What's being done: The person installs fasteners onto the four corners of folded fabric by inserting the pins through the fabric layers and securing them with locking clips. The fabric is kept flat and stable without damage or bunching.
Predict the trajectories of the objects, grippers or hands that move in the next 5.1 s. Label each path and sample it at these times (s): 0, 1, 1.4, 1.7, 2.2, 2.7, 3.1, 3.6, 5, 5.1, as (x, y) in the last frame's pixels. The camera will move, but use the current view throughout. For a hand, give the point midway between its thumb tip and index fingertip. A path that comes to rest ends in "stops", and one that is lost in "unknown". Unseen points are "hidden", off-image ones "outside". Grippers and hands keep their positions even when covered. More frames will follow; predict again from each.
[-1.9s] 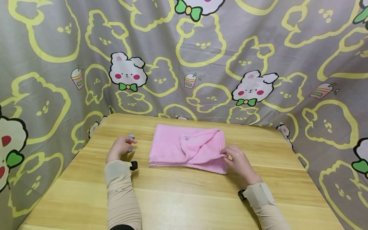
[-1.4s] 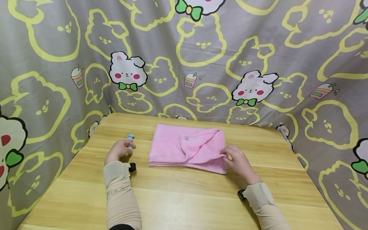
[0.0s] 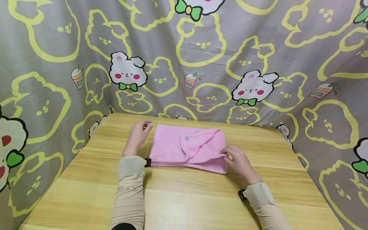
round blue locking clip: (150, 125) (196, 133) (211, 138) (218, 141) (219, 144) (219, 144) (218, 145) (218, 148) (218, 145) (215, 140)
left hand: (151, 123) (199, 133) (214, 138) (220, 141) (222, 144) (222, 145) (221, 146) (221, 148) (218, 142) (214, 139)
right hand: (223, 156) (223, 156) (223, 156) (223, 156) (223, 156) (223, 155) (223, 155) (223, 155) (231, 148) (235, 146)

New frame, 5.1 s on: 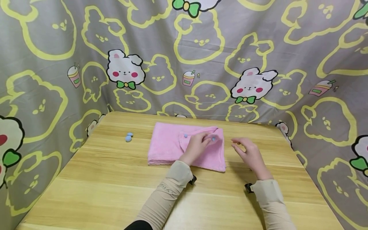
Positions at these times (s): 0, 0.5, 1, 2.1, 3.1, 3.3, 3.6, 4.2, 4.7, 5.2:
round blue locking clip: (214, 139) (193, 130) (187, 132) hidden (189, 133) stops
fastener pin with blue head: hidden (251, 169) (251, 169) (251, 169) (251, 169) (251, 169) (252, 169) (249, 169) (248, 167) (247, 163)
left hand: (212, 137) (191, 130) (185, 135) (195, 129) (216, 170) (215, 169) (216, 167) (216, 160) (214, 156) (212, 149)
right hand: (234, 144) (246, 141) (249, 141) (259, 141) (254, 162) (253, 167) (252, 171) (251, 171) (249, 169) (248, 164)

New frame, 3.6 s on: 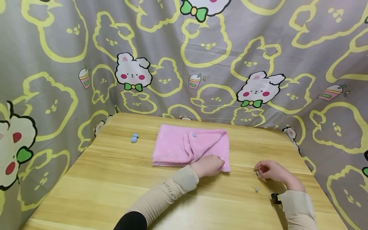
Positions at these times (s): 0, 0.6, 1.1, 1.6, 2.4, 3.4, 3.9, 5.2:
fastener pin with blue head: (258, 173) (255, 173) (254, 171) (252, 167) (231, 153) (218, 149) (217, 148) hidden
left hand: (221, 170) (221, 163) (219, 159) (218, 152) (211, 142) (211, 142) (213, 143) (213, 146)
right hand: (258, 176) (257, 175) (254, 174) (253, 169) (231, 154) (218, 149) (218, 149) (219, 146)

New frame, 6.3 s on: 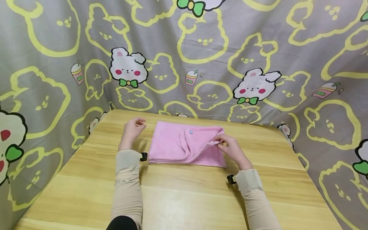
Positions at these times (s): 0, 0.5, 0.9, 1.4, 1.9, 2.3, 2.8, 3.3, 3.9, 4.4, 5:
round blue locking clip: hidden hidden hidden hidden (150, 130) (170, 129) (194, 132) (209, 132) (212, 135) (213, 137) (214, 139)
left hand: (145, 123) (131, 135) (130, 136) (131, 138) (152, 129) (172, 128) (195, 131) (210, 131) (214, 133) (215, 134) (215, 137)

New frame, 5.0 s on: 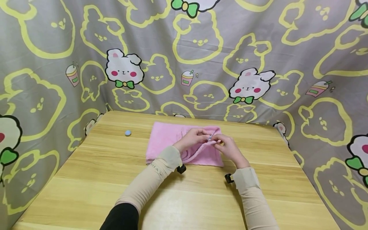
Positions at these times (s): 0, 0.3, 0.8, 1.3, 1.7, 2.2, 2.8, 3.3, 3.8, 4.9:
round blue locking clip: (210, 138) (210, 139) (210, 141) (205, 137) (193, 132) (190, 134) stops
fastener pin with blue head: hidden hidden hidden hidden hidden (249, 184) (249, 184) (249, 184) (249, 183) (241, 161)
left hand: (211, 137) (213, 137) (209, 140) (200, 136) (189, 134) (183, 134) (195, 143) (211, 162) (216, 165) (210, 148)
right hand: (212, 144) (213, 143) (213, 143) (225, 136) (237, 132) (248, 132) (253, 153) (250, 181) (248, 186) (242, 163)

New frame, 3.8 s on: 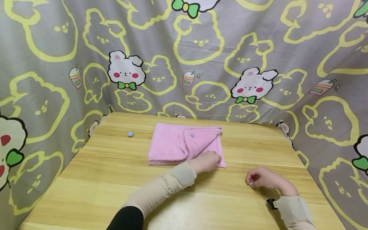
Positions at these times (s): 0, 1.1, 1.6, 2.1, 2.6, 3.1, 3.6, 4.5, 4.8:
fastener pin with blue head: (251, 183) (244, 161) (223, 148) (214, 146) (212, 145) hidden hidden hidden hidden
left hand: (218, 166) (212, 148) (205, 140) (205, 140) (206, 141) (207, 142) (207, 144) (199, 135) (176, 123)
right hand: (251, 187) (244, 163) (224, 149) (214, 147) (213, 147) (212, 146) (213, 145) stops

